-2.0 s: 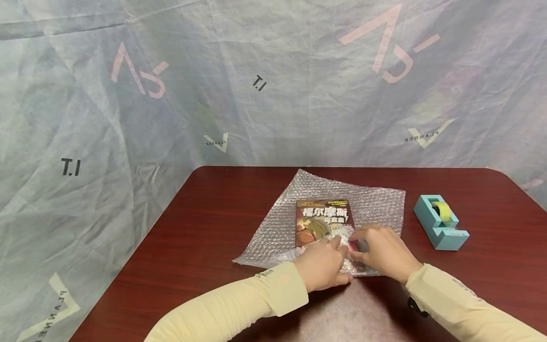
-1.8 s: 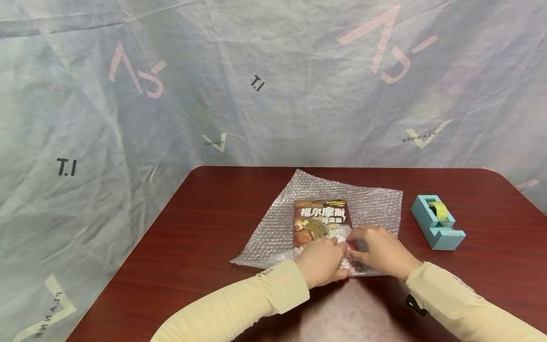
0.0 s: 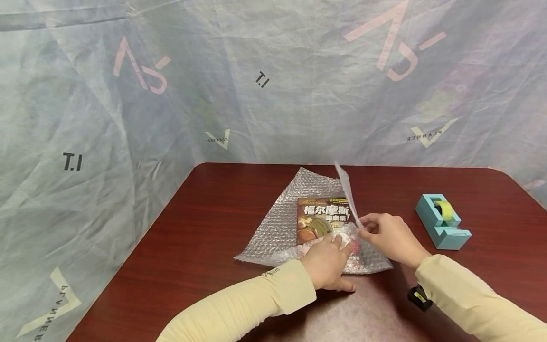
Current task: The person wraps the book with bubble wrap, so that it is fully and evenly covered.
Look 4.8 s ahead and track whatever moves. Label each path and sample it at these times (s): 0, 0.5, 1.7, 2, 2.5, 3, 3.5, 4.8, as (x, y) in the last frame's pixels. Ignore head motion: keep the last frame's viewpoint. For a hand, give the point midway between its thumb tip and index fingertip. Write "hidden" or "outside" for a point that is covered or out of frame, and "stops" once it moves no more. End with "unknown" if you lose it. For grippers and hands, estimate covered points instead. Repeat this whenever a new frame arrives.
left hand: (355, 267) (352, 267) (345, 266) (347, 266) (346, 263) (349, 267) (350, 268) (347, 257)
right hand: (359, 230) (350, 242) (362, 241) (360, 245) (355, 246) (353, 247) (351, 243) (346, 246)

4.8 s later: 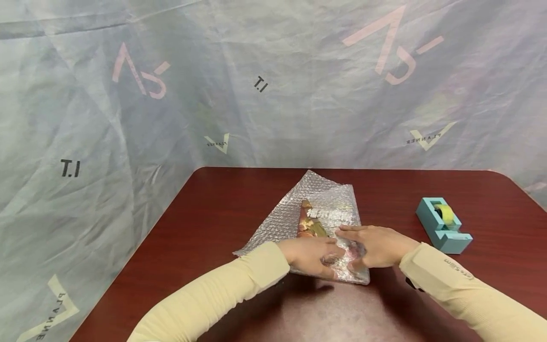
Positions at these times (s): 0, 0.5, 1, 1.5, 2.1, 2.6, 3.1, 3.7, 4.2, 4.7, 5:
left hand: (342, 263) (319, 201) (298, 185) (311, 186) (322, 189) (317, 189) (319, 174) (322, 196) (323, 195) (327, 184) (326, 191)

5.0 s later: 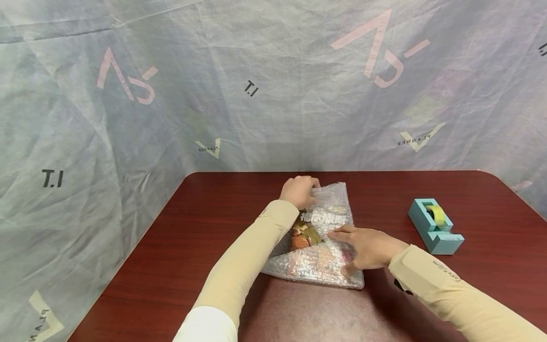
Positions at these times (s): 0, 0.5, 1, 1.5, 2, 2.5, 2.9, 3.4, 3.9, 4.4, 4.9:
left hand: (320, 194) (332, 196) (342, 204) (340, 218) (343, 221) (342, 223) (340, 223) (334, 225) (330, 221) (333, 222) (325, 217)

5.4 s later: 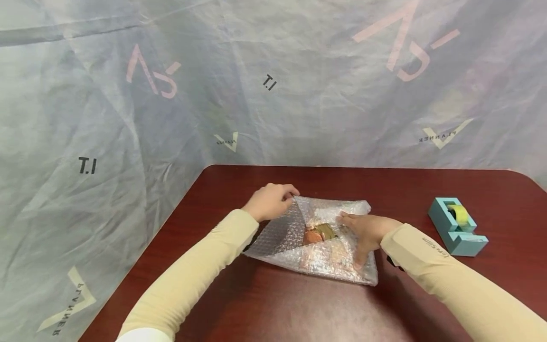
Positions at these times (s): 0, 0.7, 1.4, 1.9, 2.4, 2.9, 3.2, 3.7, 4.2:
clear bubble wrap sheet: (320, 238) (317, 238) (319, 237) (326, 237) (332, 238) stops
left hand: (297, 198) (247, 241) (253, 244) (275, 221) (309, 213) (339, 224) (343, 224) (348, 234) (339, 243)

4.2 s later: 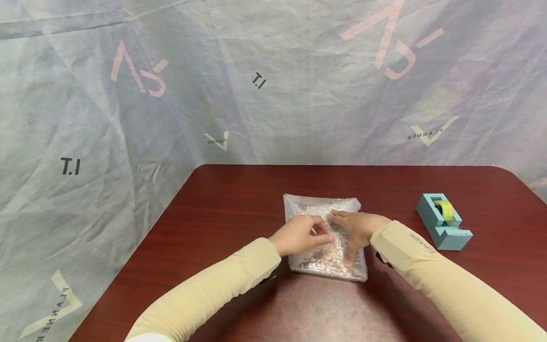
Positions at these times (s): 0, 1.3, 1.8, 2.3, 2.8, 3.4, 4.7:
left hand: (330, 241) (331, 237) (337, 251) (329, 247) (333, 248) (328, 244) (328, 249)

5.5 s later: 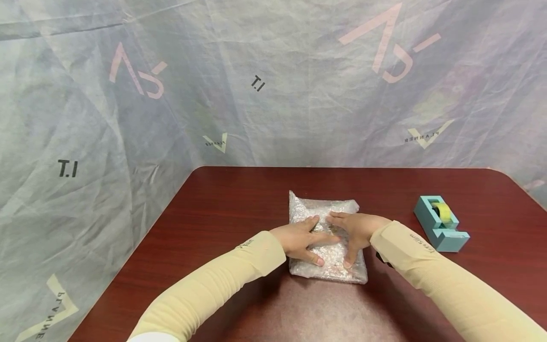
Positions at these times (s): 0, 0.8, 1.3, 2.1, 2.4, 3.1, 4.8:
right hand: (336, 244) (339, 235) (408, 200) (455, 229) (458, 228) (460, 229) (451, 231)

